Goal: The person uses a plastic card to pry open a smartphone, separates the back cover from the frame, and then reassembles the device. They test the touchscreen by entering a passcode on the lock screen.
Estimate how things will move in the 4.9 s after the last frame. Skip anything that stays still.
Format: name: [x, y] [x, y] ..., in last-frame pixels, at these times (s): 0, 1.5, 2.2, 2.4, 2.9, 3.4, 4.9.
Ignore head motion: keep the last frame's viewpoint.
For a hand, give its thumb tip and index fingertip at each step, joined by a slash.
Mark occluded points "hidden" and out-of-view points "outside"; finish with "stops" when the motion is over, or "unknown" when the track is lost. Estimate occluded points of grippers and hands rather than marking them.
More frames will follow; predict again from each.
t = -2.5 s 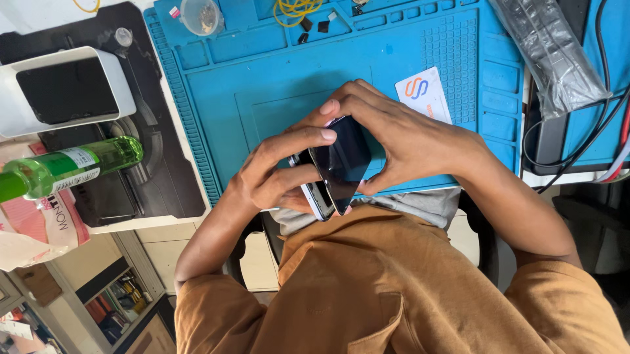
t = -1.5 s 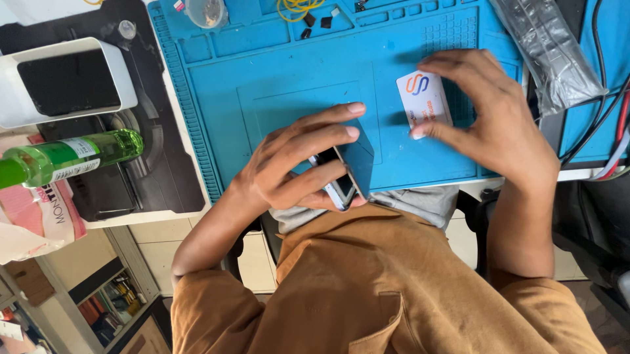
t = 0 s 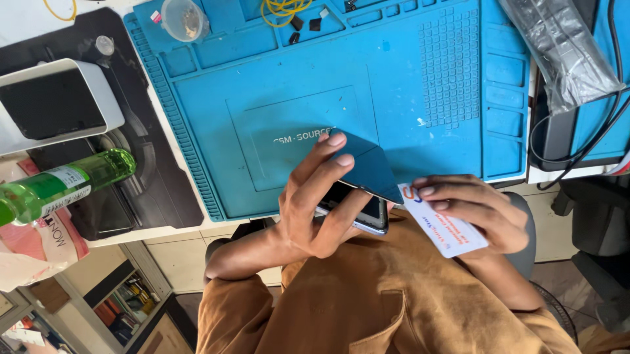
white plastic card with logo: [442, 220] [415, 186] [412, 183] [413, 184] [411, 181] [436, 180] [458, 116]
right hand: [424, 221]/[443, 201] [389, 171]/[399, 159] [391, 168]/[398, 154] [391, 168]/[397, 153] [391, 168]/[397, 151] [419, 167]/[423, 161] [450, 129]/[464, 100]

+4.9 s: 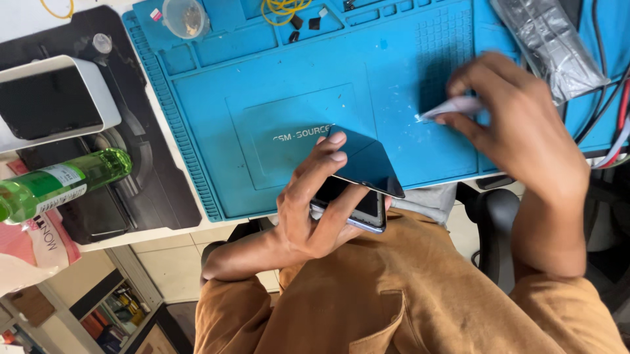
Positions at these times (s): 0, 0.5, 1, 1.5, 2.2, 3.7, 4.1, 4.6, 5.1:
white plastic card with logo: [451, 108] [424, 195] [413, 181] [410, 177] [411, 181] [414, 187] [411, 181] [411, 181] [414, 187]
right hand: [444, 121]/[456, 93] [406, 194]/[419, 178] [396, 174]/[408, 165] [391, 171]/[398, 156] [391, 172]/[399, 158] [396, 175]/[400, 160] [397, 169]/[396, 154] [393, 169]/[396, 154] [394, 179]/[401, 159]

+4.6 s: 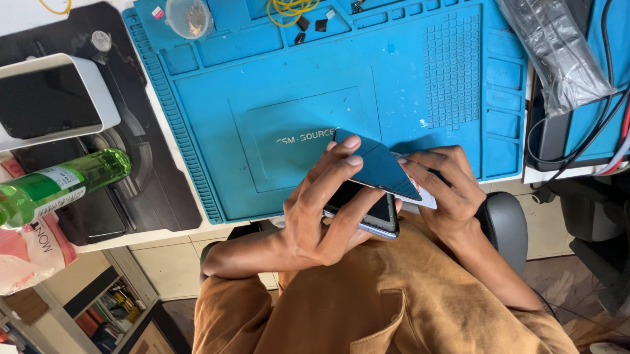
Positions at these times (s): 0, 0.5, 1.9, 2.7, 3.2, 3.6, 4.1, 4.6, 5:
white plastic card with logo: [416, 187] [419, 193] [416, 187] [419, 179] [421, 179] [422, 179] [426, 178] [458, 121] [453, 117]
right hand: [398, 173]/[402, 159] [398, 183]/[407, 164] [399, 175]/[403, 160] [399, 170]/[402, 155] [401, 171]/[402, 157] [403, 173]/[402, 158] [406, 170]/[407, 158] [430, 138]/[509, 90] [395, 157]/[393, 147]

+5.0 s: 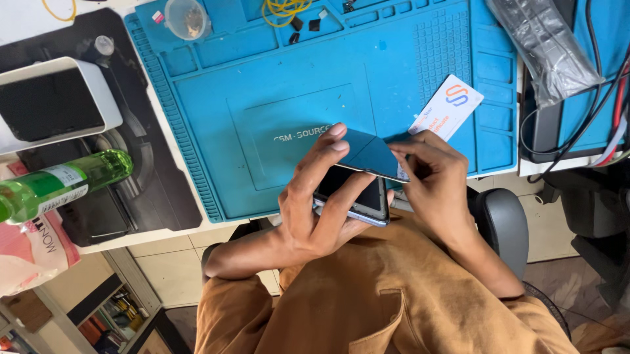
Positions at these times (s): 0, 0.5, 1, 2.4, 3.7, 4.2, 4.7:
smartphone with loose screen: [359, 175] [367, 175] [373, 174] [357, 181] [379, 148] [374, 156] [375, 156]
left hand: [395, 189]/[368, 166] [395, 186]/[370, 164] [391, 181]/[372, 159] [399, 207]/[284, 196] [414, 173]/[323, 129] [406, 165]/[313, 135] [405, 168]/[316, 125]
right hand: [390, 151]/[388, 141] [395, 155]/[391, 142] [393, 158]/[391, 142] [382, 154]/[393, 145] [403, 137]/[416, 130] [398, 148]/[410, 139] [401, 158]/[410, 145]

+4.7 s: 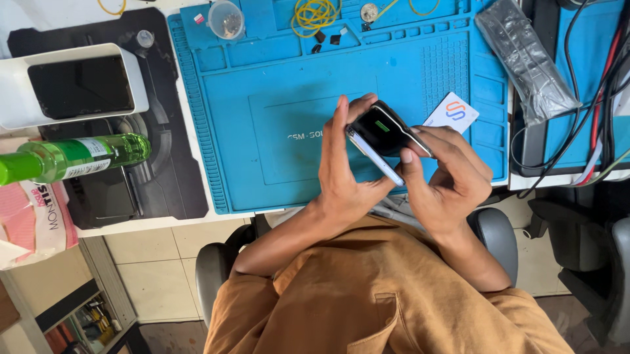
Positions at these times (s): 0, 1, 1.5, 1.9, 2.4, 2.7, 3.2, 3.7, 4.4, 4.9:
smartphone with loose screen: [384, 140] [356, 145] [344, 133] [340, 124] [359, 134] [366, 137] [366, 135] [353, 172] [345, 185] [356, 184]
left hand: [409, 156]/[340, 99] [364, 180]/[354, 80] [345, 185]/[357, 73] [346, 165]/[355, 147] [363, 161]/[361, 147] [356, 164]/[354, 148] [347, 157]/[342, 147] [363, 198]/[337, 154] [378, 203]/[327, 181] [371, 189]/[334, 182]
right hand: [406, 145]/[415, 132] [394, 173]/[370, 138] [401, 134]/[369, 128] [401, 143]/[376, 131] [395, 157]/[384, 131] [400, 104]/[370, 90] [402, 135]/[396, 110] [379, 185]/[390, 157] [374, 203]/[377, 177] [387, 204]/[387, 175]

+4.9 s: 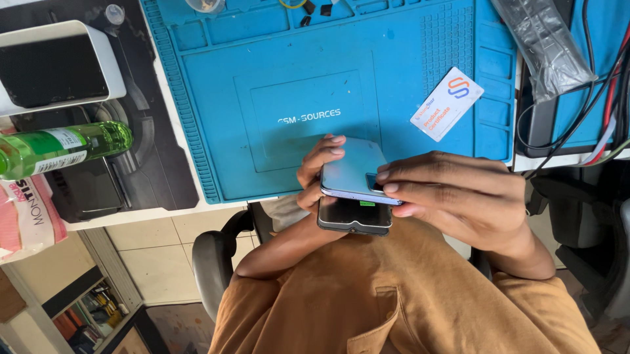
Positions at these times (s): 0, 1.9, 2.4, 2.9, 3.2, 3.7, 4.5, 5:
smartphone with loose screen: [356, 185] [350, 172] [358, 184] [354, 176] [349, 171] [350, 169] [356, 172] [358, 173]
white plastic card with logo: [447, 104] hidden hidden hidden [505, 150] [426, 205] [403, 179] [402, 177]
left hand: [373, 187]/[333, 181] [363, 194]/[360, 169] [365, 196]/[371, 181] [365, 191]/[366, 176] [361, 188]/[358, 170] [359, 186]/[345, 171] [359, 187]/[350, 173] [360, 188]/[353, 173]

